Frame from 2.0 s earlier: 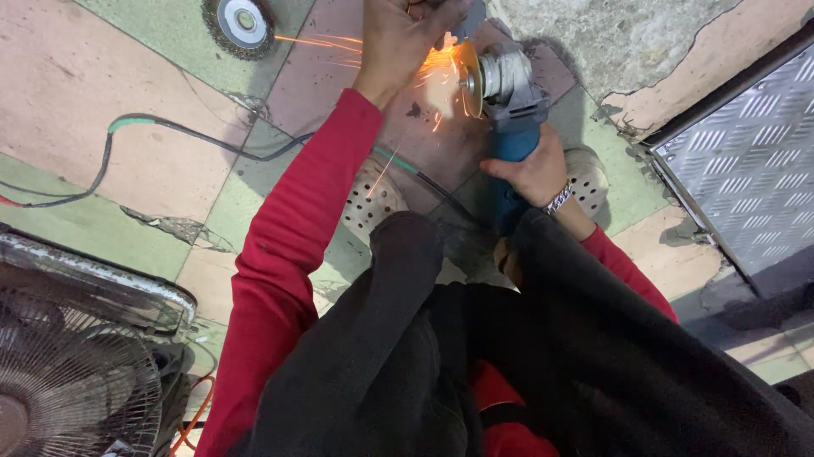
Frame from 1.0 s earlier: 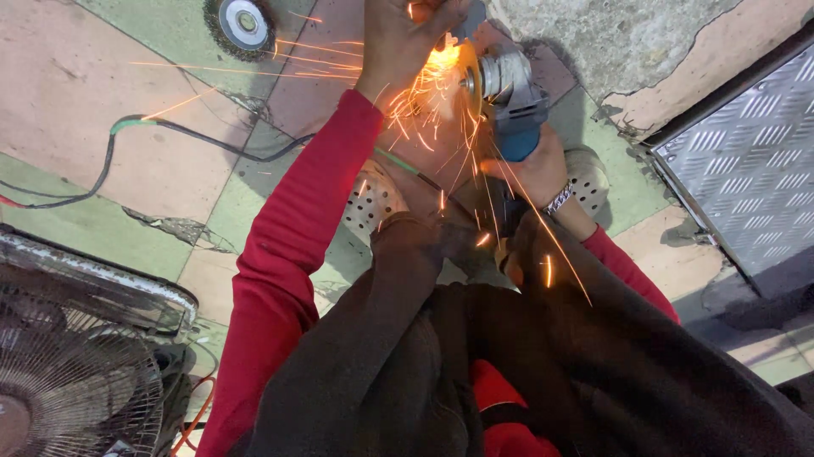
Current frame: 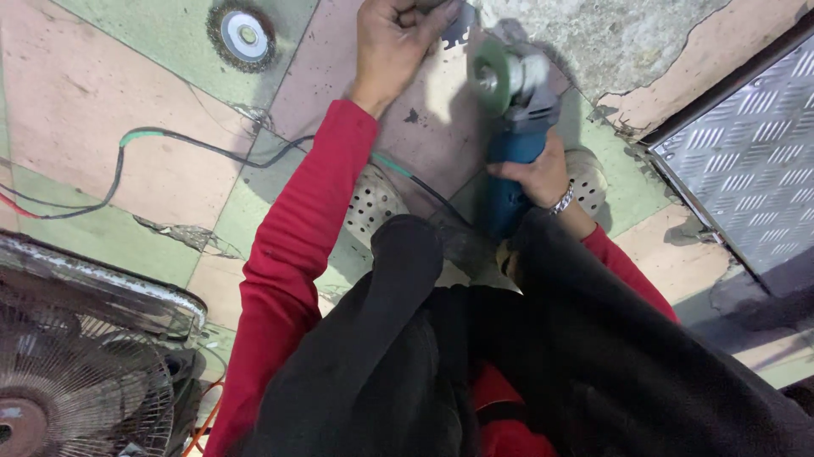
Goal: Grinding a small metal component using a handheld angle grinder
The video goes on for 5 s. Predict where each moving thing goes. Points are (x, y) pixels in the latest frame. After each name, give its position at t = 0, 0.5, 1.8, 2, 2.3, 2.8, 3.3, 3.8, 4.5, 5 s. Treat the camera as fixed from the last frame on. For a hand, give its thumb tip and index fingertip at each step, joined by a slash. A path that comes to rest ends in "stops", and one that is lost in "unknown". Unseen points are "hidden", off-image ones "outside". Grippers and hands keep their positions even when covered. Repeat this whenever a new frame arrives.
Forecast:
blue angle grinder with green disc: (523, 132) (552, 79) (534, 63) stops
small dark notched metal plate: (458, 25) (471, 7) (466, 58) (509, 104) (431, 81) (167, 36) (277, 78) (434, 150) (445, 160) (421, 157)
small silver metal bracket with bent wire: hidden hidden (632, 144) (564, 168) (533, 158) (451, 93) (352, 13) (465, 123) (470, 130) (467, 132)
left hand: (450, 12)/outside (453, 8)/outside (458, 56)/(448, 33) (501, 114)/(495, 55) (431, 90)/(410, 34) (152, 51)/outside (272, 86)/(236, 44) (433, 157)/(398, 109) (433, 164)/(404, 126) (411, 169)/(382, 124)
right hand: (493, 170)/(510, 132) (545, 104)/(532, 101) (610, 156)/(640, 146) (566, 182)/(576, 170) (524, 169)/(530, 143) (384, 63)/(365, 2) (359, 46)/outside (483, 147)/(495, 119) (482, 145)/(495, 134) (490, 148)/(508, 97)

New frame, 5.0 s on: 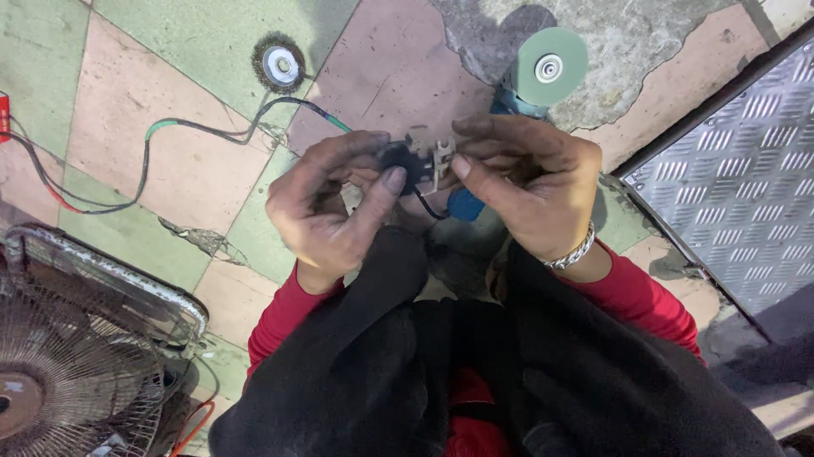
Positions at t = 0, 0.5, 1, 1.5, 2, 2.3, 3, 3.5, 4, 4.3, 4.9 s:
small dark notched metal plate: (402, 166) (408, 164) (420, 163) (421, 167) (422, 161) (424, 168) (417, 175) (418, 171) (419, 169) (425, 166) (429, 178)
small silver metal bracket with bent wire: (440, 151) (439, 147) (441, 150) (440, 151) (444, 149) (448, 154) (444, 165) (446, 161) (447, 159) (451, 156) (453, 170)
left hand: (395, 176)/(372, 139) (404, 174)/(375, 140) (413, 170)/(391, 137) (417, 178)/(395, 141) (426, 174)/(405, 130) (433, 195)/(407, 128) (431, 195)/(402, 136) (428, 201)/(406, 143) (427, 203)/(405, 144) (436, 200)/(412, 142) (434, 213)/(414, 150)
right hand: (459, 164)/(470, 125) (456, 163)/(468, 129) (459, 164)/(470, 140) (460, 167)/(470, 144) (464, 166)/(469, 144) (463, 166)/(472, 138) (458, 178)/(459, 149) (458, 178)/(459, 152) (457, 175)/(462, 148) (460, 169)/(467, 141) (466, 182)/(469, 159)

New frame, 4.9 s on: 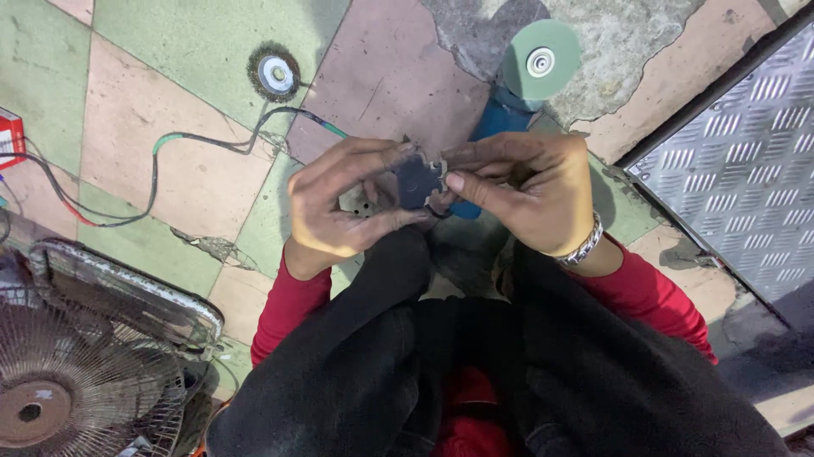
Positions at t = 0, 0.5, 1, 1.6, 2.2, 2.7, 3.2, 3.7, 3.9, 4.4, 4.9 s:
blue angle grinder with green disc: (509, 109) (509, 109) (509, 109) (523, 115) (533, 143) (506, 153) (502, 161) (516, 194) stops
small dark notched metal plate: (417, 179) (417, 179) (362, 138) (399, 118) (423, 105) (432, 58) (452, 67) (447, 102) (448, 109) (444, 117) (443, 116)
small silver metal bracket with bent wire: (440, 170) (444, 185) (528, 169) hidden hidden hidden hidden hidden hidden hidden hidden
left hand: (424, 214)/(401, 153) (417, 211)/(401, 149) (358, 151)/(352, 108) (521, 186)/(484, 142) (418, 119)/(440, 89) (427, 61)/(427, 39) (443, 67)/(440, 49) (437, 103)/(430, 86) (437, 111)/(431, 92) (437, 119)/(428, 101) (435, 119)/(427, 98)
right hand: (454, 181)/(456, 159) (444, 204)/(448, 162) (526, 183)/(555, 150) (541, 150)/(567, 130) (517, 165)/(520, 123) (488, 185)/(492, 154) (483, 190)/(490, 166) (490, 224)/(511, 160) (486, 225)/(499, 169) stops

